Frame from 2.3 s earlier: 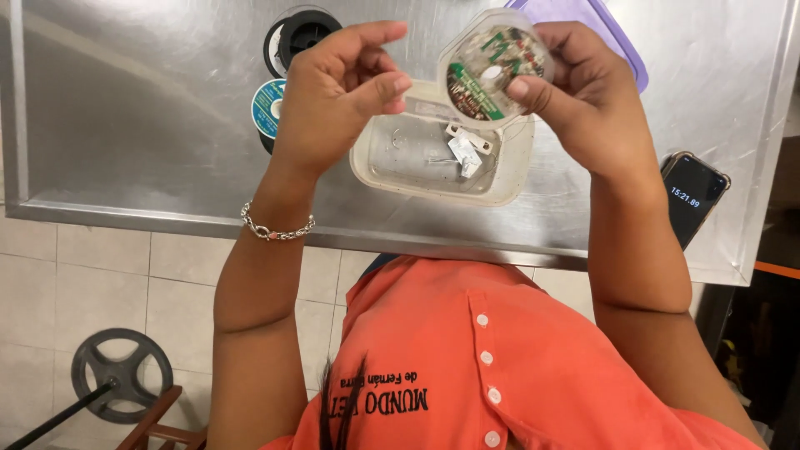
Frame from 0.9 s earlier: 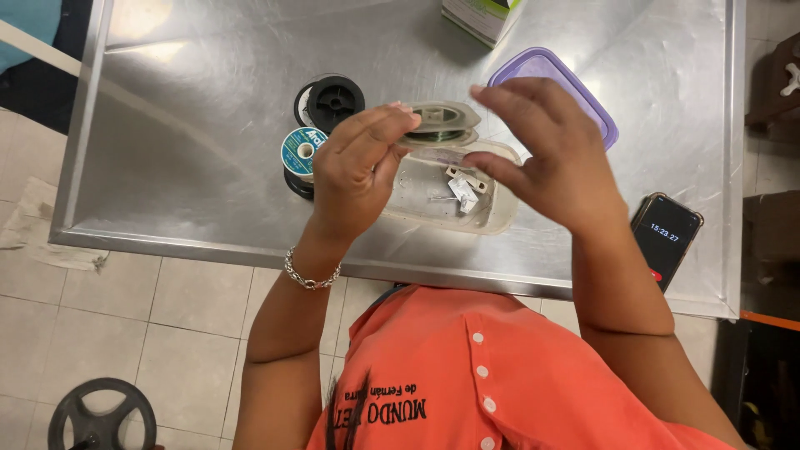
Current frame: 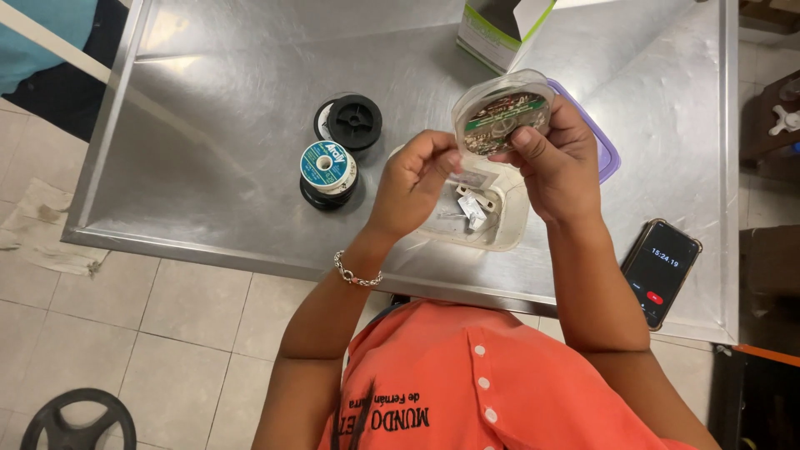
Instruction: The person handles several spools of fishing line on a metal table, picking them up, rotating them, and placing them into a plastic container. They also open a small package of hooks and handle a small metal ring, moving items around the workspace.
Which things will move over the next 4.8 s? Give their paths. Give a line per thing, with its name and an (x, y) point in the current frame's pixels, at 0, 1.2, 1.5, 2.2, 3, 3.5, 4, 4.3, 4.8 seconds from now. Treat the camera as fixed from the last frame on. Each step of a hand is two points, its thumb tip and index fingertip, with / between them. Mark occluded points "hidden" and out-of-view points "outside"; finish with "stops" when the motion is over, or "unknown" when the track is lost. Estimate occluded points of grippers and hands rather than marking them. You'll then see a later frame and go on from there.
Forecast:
clear spool of green fishing line: (504, 115) (516, 95) (506, 107) (490, 156) (511, 111) (480, 104) (479, 149) (478, 104) (466, 157)
left hand: (459, 156)/(464, 146) (493, 141)/(492, 104) (480, 152)/(474, 112) (432, 113)/(410, 131) (441, 141)/(412, 164) (470, 112)/(440, 130) (423, 95)/(406, 113) (465, 131)/(453, 138) (421, 91)/(416, 99)
right hand: (514, 126)/(522, 108) (523, 106)/(512, 95) (514, 127)/(512, 70) (528, 163)/(470, 112) (543, 129)/(505, 66) (475, 134)/(493, 68) (499, 174)/(474, 101) (472, 138)/(497, 68) (485, 180)/(463, 104)

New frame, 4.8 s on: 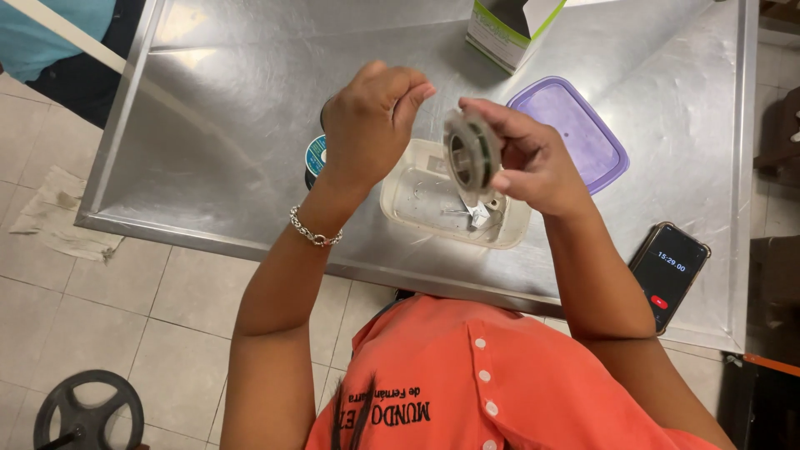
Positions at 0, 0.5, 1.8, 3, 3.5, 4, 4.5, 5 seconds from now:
clear spool of green fishing line: (471, 155) (497, 99) (525, 148) (517, 165) (496, 142) (496, 138) (497, 140) (507, 151)
left hand: (428, 88)/(423, 96) (452, 152)/(459, 159) (477, 203)/(482, 198) (490, 216)/(489, 209) (454, 159)/(453, 165) (434, 146)/(432, 149) (458, 132)/(451, 139) (490, 134)/(483, 147)
right hand: (489, 179)/(469, 102) (499, 126)/(528, 63) (582, 142)/(492, 99) (579, 145)/(478, 120) (536, 98)/(482, 124) (549, 96)/(470, 149) (540, 93)/(486, 177) (521, 107)/(474, 171)

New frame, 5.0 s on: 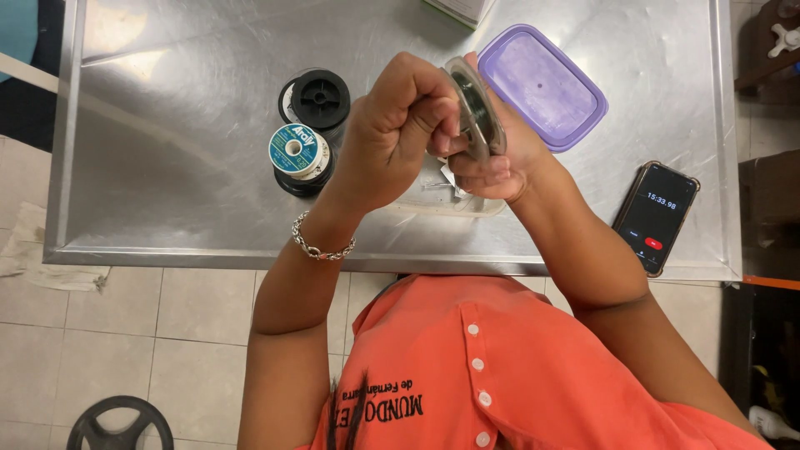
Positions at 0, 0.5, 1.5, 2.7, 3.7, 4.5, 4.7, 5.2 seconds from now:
clear spool of green fishing line: (475, 112) (495, 102) (443, 40) (484, 77) (475, 111) (467, 133) stops
left hand: (447, 97)/(442, 113) (476, 93)/(505, 48) (390, 17)/(394, 20) (446, 117)/(436, 155) (454, 150)/(427, 188) (470, 160)/(447, 200) (472, 158)/(460, 192) (459, 170)/(446, 193)
right hand: (483, 62)/(443, 140) (481, 74)/(459, 136) (487, 52)/(475, 1) (497, 101)/(490, 85) (481, 148)/(481, 126) (469, 173)/(474, 126) (461, 174)/(474, 131) (464, 144)/(486, 121)

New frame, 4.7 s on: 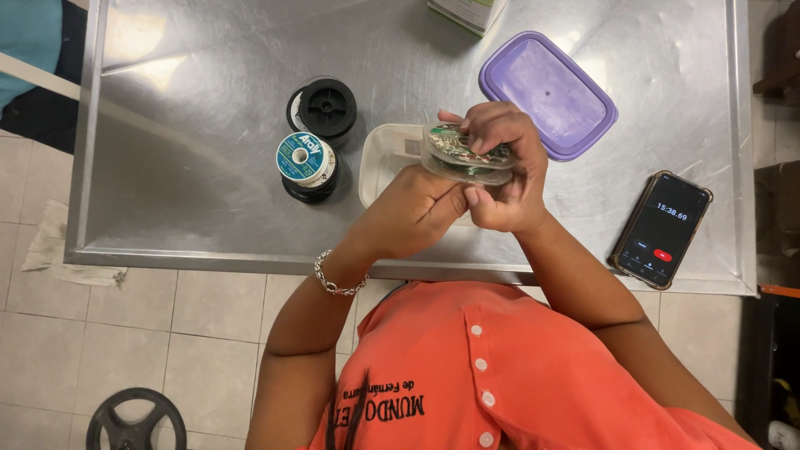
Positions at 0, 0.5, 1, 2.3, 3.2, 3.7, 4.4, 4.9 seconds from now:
clear spool of green fishing line: (466, 154) (471, 150) (459, 147) (443, 152) (439, 176) (431, 185) (440, 178) (438, 168)
left hand: (474, 177)/(462, 210) (461, 189)/(448, 210) (458, 164)/(446, 178) (433, 165)/(435, 140) (428, 183)/(430, 142) (420, 165)/(428, 144) (431, 166)/(422, 152) (433, 163)/(429, 150)
right hand: (462, 194)/(477, 150) (466, 164)/(489, 139) (458, 156)/(475, 120) (482, 117)/(481, 124) (475, 121)/(477, 123) (481, 117)/(488, 123) (471, 133)/(472, 137) (464, 150)/(458, 157)

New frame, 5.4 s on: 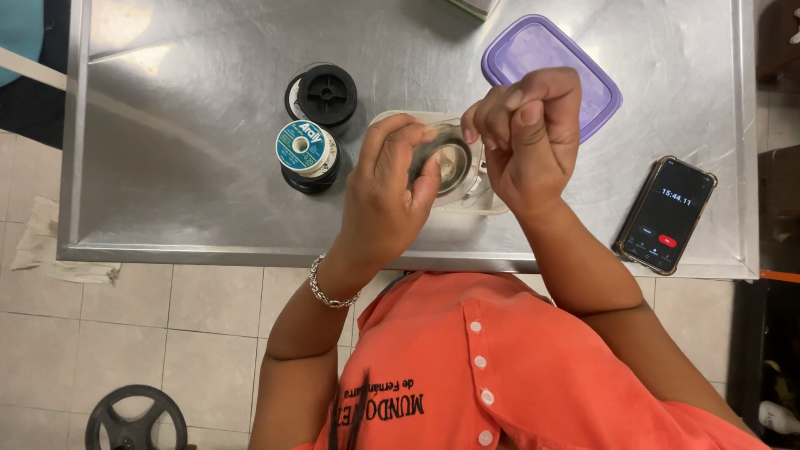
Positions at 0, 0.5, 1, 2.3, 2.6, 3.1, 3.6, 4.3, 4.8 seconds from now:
clear spool of green fishing line: (442, 164) (434, 151) (436, 156) (415, 111) (320, 106) (243, 175) (260, 184) stops
left hand: (431, 153)/(426, 131) (431, 142)/(426, 126) (433, 146)/(429, 130) (416, 104)/(430, 76) (306, 104)/(319, 85) (222, 174)/(218, 162) (240, 183)/(243, 171) (240, 175)/(235, 166) (440, 172)/(456, 171)
right hand: (527, 109)/(515, 110) (496, 127)/(480, 130) (497, 140)/(483, 143) (469, 66)/(459, 60) (470, 77)/(459, 36) (432, 133)/(423, 134) (452, 115)/(448, 113) (441, 58)/(449, 68) unknown

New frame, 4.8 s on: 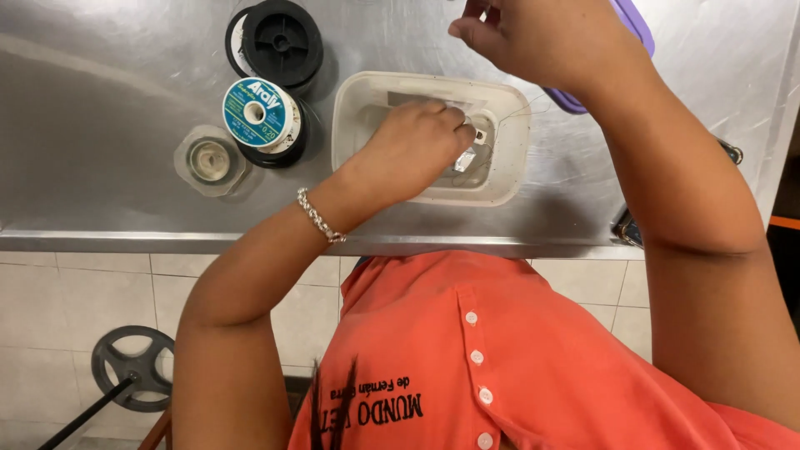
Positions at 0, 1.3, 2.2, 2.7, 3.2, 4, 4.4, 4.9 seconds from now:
small torn foil wrapper: (464, 159) (517, 45) (432, 22) (432, 22) hidden hidden hidden hidden
flat white paper packet: (419, 98) (445, 98) (377, 98) outside (434, 18) stops
small beige plastic piece: (479, 134) (479, 134) (479, 134) (479, 134) (422, 129) (426, 145) (481, 18) (435, 10)
left hand: (428, 145)/(448, 145) (426, 98)/(420, 96) (356, 114)/(352, 144) (360, 133)/(366, 142) (364, 145)/(366, 137) (388, 155)/(384, 159) (359, 168)/(342, 179) (161, 180)/(56, 150)

